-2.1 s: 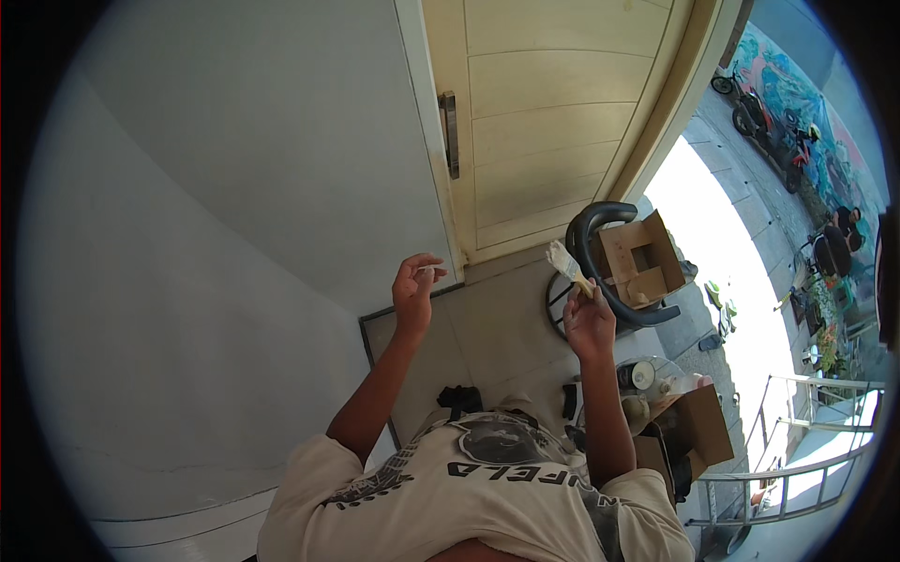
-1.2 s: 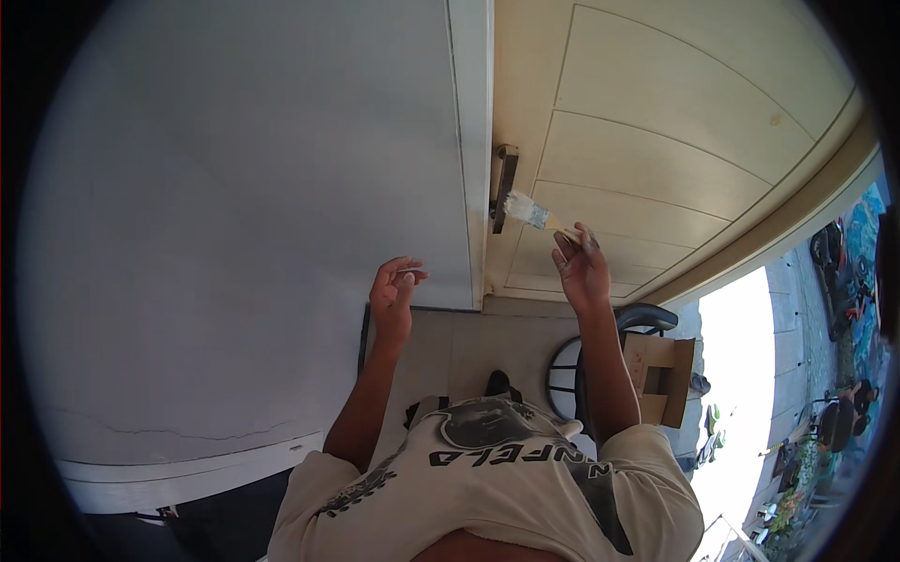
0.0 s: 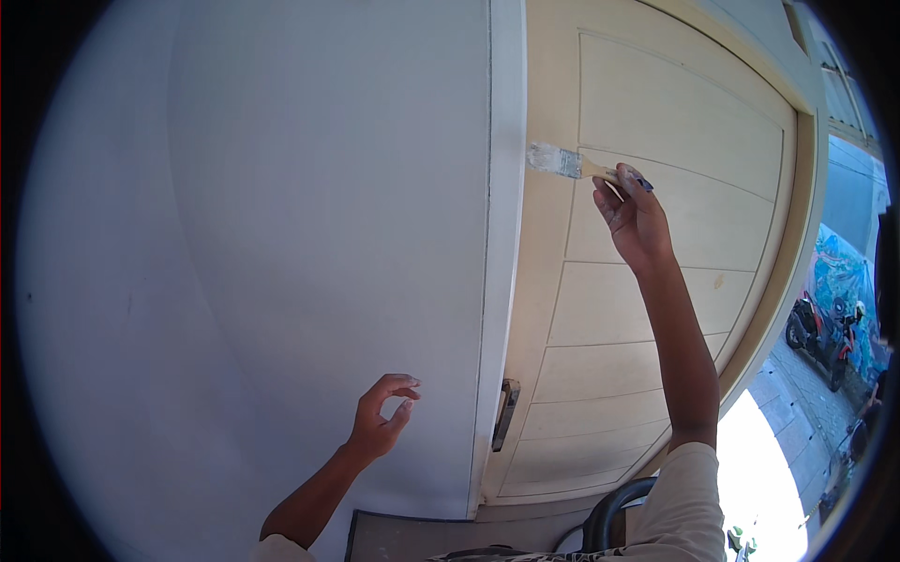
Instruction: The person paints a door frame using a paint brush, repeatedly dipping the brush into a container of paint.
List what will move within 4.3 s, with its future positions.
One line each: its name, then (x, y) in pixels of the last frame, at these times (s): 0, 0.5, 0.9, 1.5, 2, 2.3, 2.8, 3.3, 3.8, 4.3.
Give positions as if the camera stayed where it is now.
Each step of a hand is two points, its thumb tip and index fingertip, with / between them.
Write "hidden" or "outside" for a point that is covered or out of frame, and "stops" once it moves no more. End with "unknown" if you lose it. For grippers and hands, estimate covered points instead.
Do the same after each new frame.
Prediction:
paint brush with wooden handle and blue tip: (588, 169) (592, 124) (571, 208) (548, 249) (552, 309) (574, 159) (548, 291) (562, 189) (567, 186) (572, 184)
left hand: (407, 402)/(415, 385) (444, 385)/(450, 362) (461, 404)/(464, 380) (457, 422)/(461, 399) (461, 418)/(463, 398) (470, 412)/(471, 391) (463, 411)/(462, 391) (465, 406)/(465, 387) stops
right hand: (625, 171)/(616, 167) (632, 126)/(621, 123) (605, 197)/(597, 191) (567, 242)/(566, 233) (565, 314)/(569, 310) (592, 172)/(597, 161) (564, 299)/(564, 296) (577, 211)/(583, 206) (609, 28)/(608, 21) (590, 177)/(587, 170)

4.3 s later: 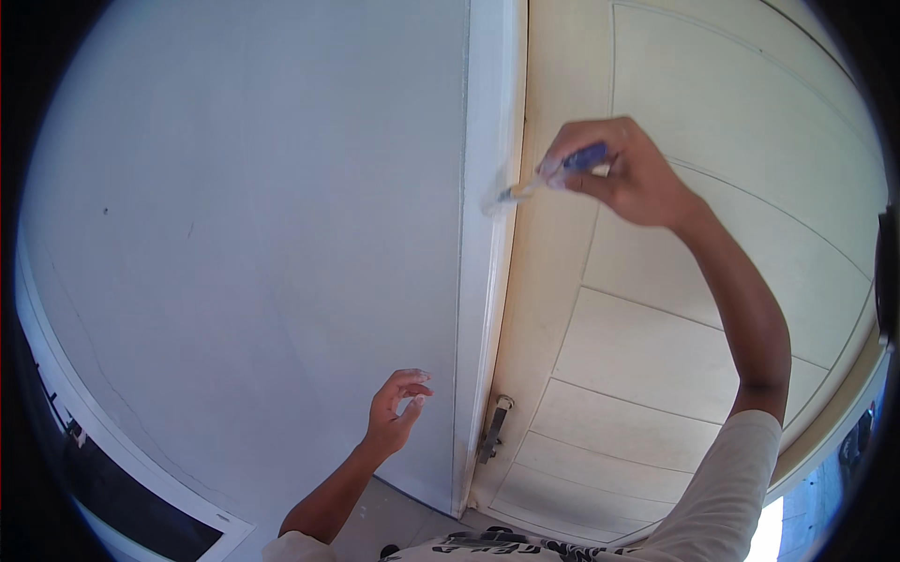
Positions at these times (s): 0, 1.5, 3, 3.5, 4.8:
paint brush with wooden handle and blue tip: (529, 185) (540, 148) (505, 366) (514, 331) (521, 298)
right hand: (557, 180)/(551, 171) (570, 131)/(562, 129) (523, 380)/(513, 376) (534, 357)/(528, 351) (536, 340)/(533, 333)

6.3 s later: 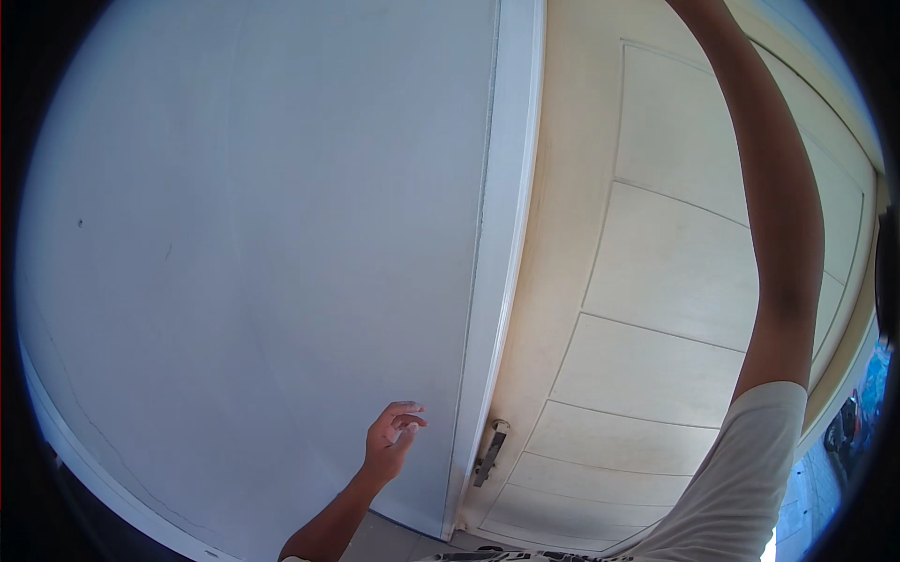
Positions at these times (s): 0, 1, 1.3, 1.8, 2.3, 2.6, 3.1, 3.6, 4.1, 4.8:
paint brush with wooden handle and blue tip: hidden (523, 90) (519, 118) (511, 165) (532, 112) (543, 85) (519, 104) (516, 167) (511, 237) (508, 230)
right hand: outside (530, 54)/(523, 55) outside (529, 117)/(528, 121) (555, 42)/(550, 45) (548, 59)/(543, 57) (532, 101)/(526, 104) outside (516, 223)/(515, 224) (488, 376)/(496, 370)

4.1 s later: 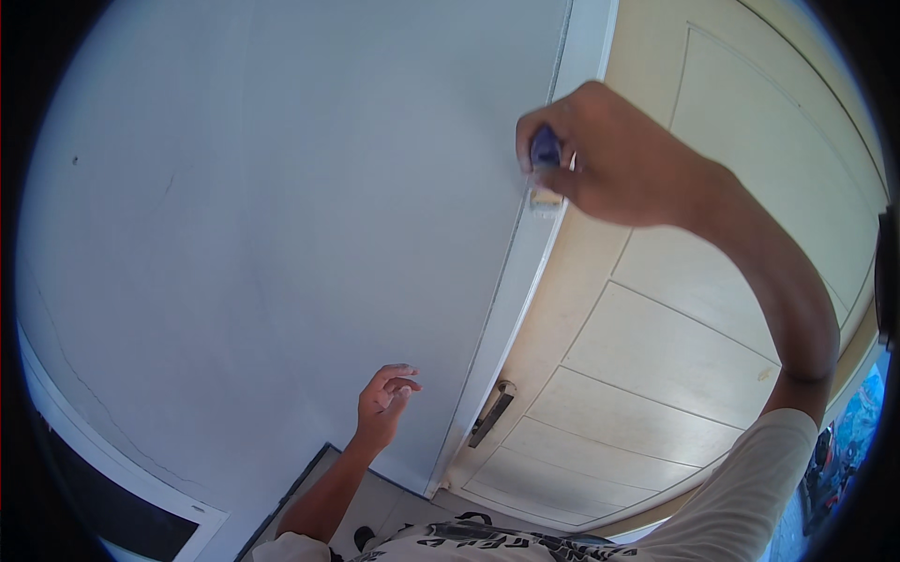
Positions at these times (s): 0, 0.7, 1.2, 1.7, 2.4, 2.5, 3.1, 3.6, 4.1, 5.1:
paint brush with wooden handle and blue tip: (546, 185) (543, 176) (541, 169) (545, 117) (582, 194) (565, 213) (586, 268) (488, 424) (541, 532) outside
left hand: (407, 390)/(409, 372) (405, 391)/(409, 374) (405, 390)/(408, 374) (406, 391)/(409, 374) (398, 391)/(403, 374) (397, 389)/(403, 373) (403, 389)/(412, 379) (409, 396)/(419, 385) (487, 479)/(503, 470) outside
right hand: (553, 169)/(552, 170) (497, 355)/(507, 350) (549, 212)/(554, 210) (570, 150)/(568, 154) (589, 232)/(590, 227) (574, 252)/(573, 248) (592, 295)/(588, 290) (491, 440)/(488, 431) (545, 542)/(554, 538) outside

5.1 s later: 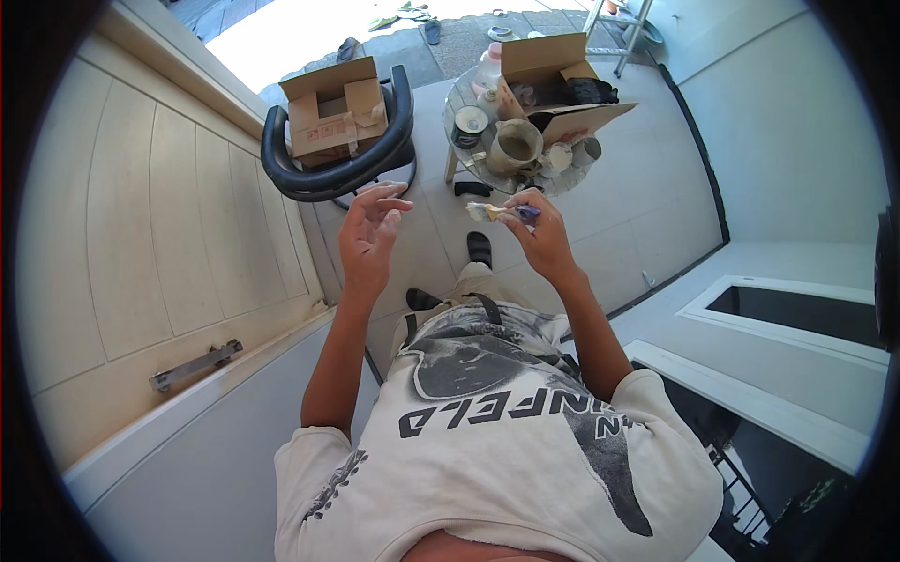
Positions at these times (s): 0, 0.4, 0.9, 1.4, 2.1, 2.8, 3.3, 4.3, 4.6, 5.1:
paint brush with wooden handle and blue tip: (498, 212) (591, 190) (579, 146) (558, 160) (562, 160) (562, 160) (561, 164) (580, 167) (594, 167) (574, 134)
left hand: (395, 216)/(393, 190) (479, 181)/(483, 161) (531, 168)/(530, 158) (531, 175)/(530, 161) (529, 175)/(528, 163) (526, 176)/(525, 165) (527, 176)/(525, 165) (521, 176)/(518, 165) (514, 168)/(511, 158) (458, 173)/(456, 159)
right hand: (504, 218)/(509, 208) (603, 185)/(606, 184) (584, 151)/(583, 145) (554, 161)/(554, 155) (563, 161)/(563, 156) (563, 164)/(562, 157) (564, 168)/(563, 161) (596, 164)/(591, 164) (613, 171)/(604, 170) (590, 136)/(581, 131)

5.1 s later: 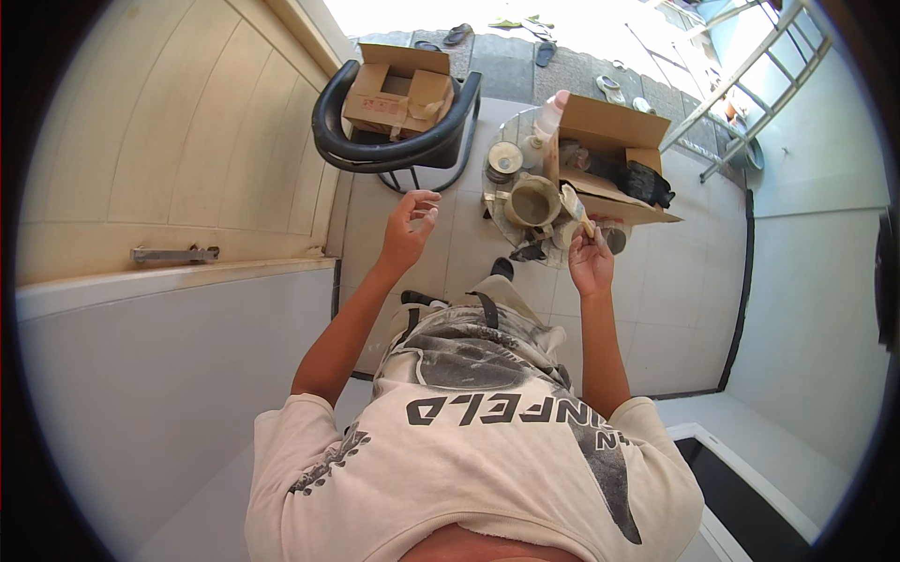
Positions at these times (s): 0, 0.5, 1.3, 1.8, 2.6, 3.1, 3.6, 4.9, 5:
paint brush with wooden handle and blue tip: (585, 221) (355, 150) (115, 199) hidden (61, 246) hidden hidden hidden hidden
left hand: (432, 211)/(436, 198) (249, 281)/(243, 269) (176, 316)/(165, 312) (139, 317)/(128, 316) (151, 334)/(139, 334) (143, 332)/(132, 332) (134, 331)/(123, 332) (126, 360)/(114, 359) (126, 360)/(114, 359)
right hand: (600, 231)/(593, 222) (379, 150)/(360, 154) (118, 174)/(114, 182) unknown

